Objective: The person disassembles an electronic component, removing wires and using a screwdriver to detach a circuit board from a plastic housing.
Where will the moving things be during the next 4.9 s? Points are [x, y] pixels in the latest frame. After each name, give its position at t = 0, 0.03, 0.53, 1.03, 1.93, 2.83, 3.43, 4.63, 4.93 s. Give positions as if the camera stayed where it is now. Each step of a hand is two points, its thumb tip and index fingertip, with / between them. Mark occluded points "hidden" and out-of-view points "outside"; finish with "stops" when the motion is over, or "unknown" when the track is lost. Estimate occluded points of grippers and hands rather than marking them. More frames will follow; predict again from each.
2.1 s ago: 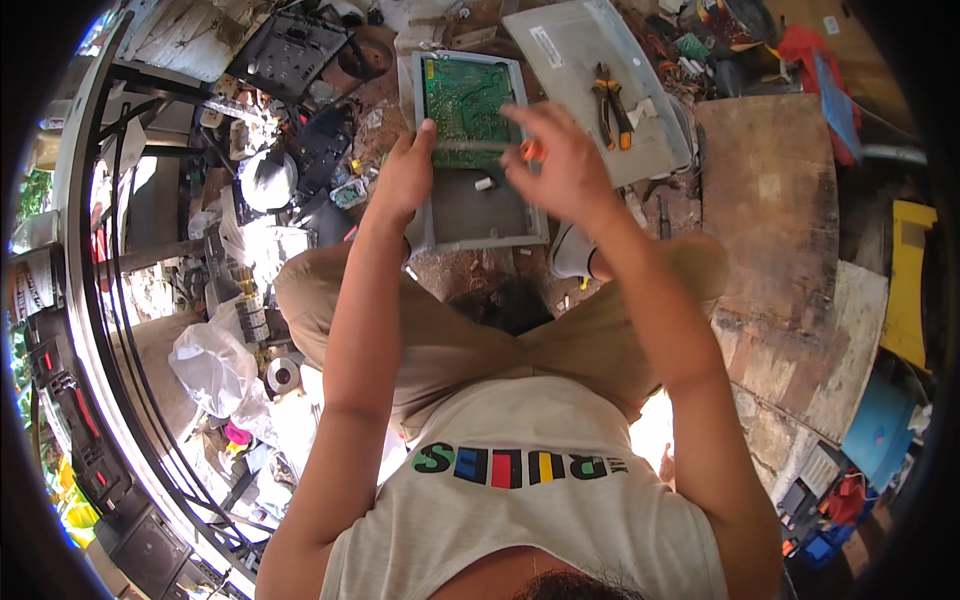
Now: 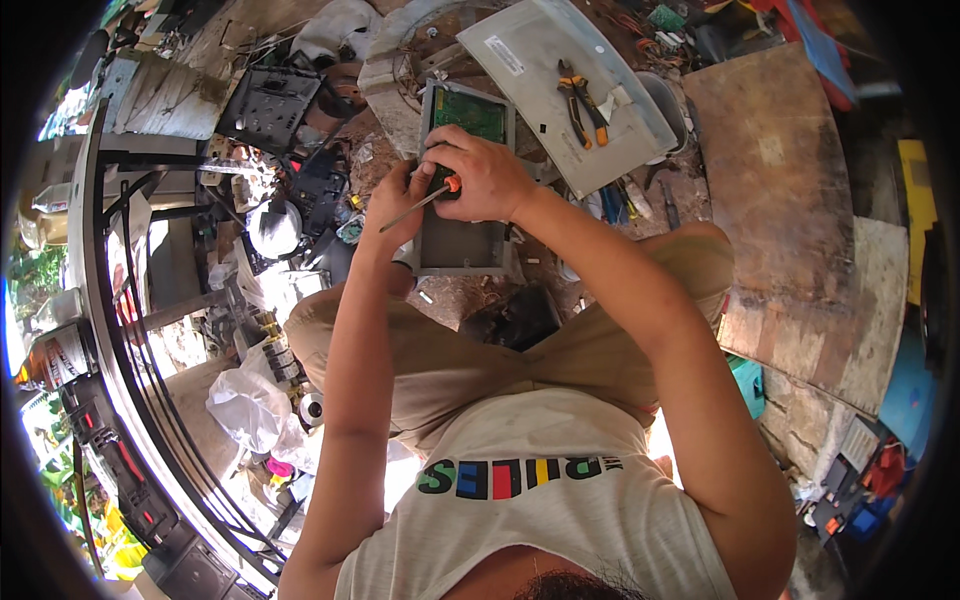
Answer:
grey housing with green circuit board: [465, 177] [465, 176] [471, 196] [470, 194] [472, 195] [476, 189] [477, 185] [477, 157] [477, 155]
orange-handled screwdriver: [432, 196] [432, 194] [424, 198] [420, 194] [434, 158] [443, 155] [454, 154] [610, 179] [598, 184]
left hand: [429, 163]/[420, 168] [430, 163]/[423, 169] [430, 174]/[431, 169] [426, 174]/[426, 176] [429, 176]/[434, 173] [442, 189]/[435, 170] [450, 190]/[446, 184] [463, 201]/[476, 201] [469, 195]/[482, 198]
right hand: [441, 197]/[434, 165] [440, 197]/[433, 165] [438, 211]/[442, 174] [477, 203]/[432, 172] [454, 163]/[441, 153] [463, 166]/[440, 152] [474, 150]/[446, 146] [590, 201]/[594, 184] [579, 208]/[585, 197]

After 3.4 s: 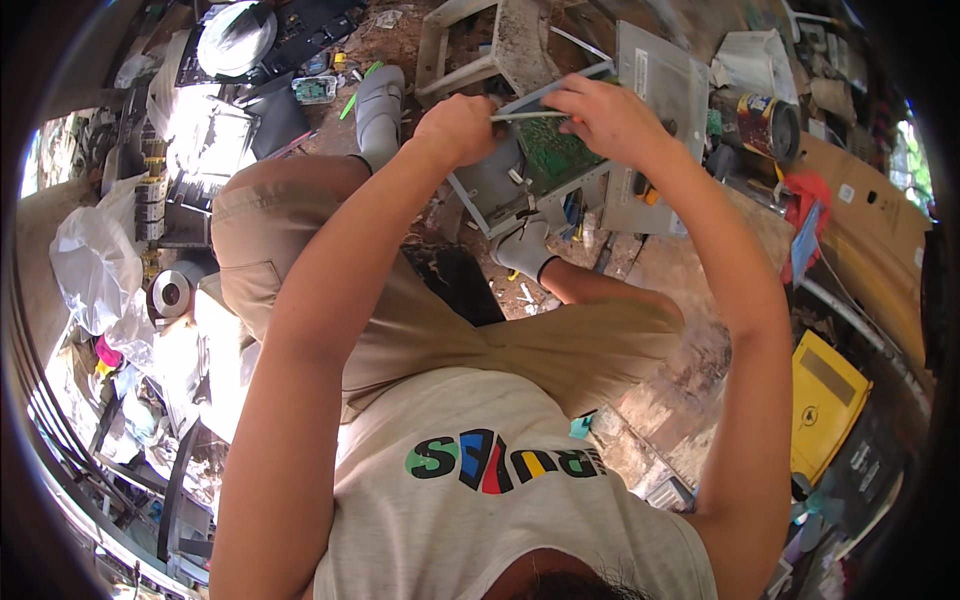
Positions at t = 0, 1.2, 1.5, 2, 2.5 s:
grey housing with green circuit board: [533, 153] [531, 119] [540, 120] [555, 143] [548, 147]
orange-handled screwdriver: [546, 114] [647, 240] [641, 239] [550, 157] [487, 149]
left hand: [493, 133]/[486, 120] [490, 148]/[496, 155] [507, 150]/[509, 159] [489, 153]/[477, 141] [492, 164]/[481, 147]
right hand: [566, 126]/[549, 102] [626, 248]/[629, 231] [620, 249]/[620, 238] [543, 194]/[571, 157] [509, 165]/[524, 144]

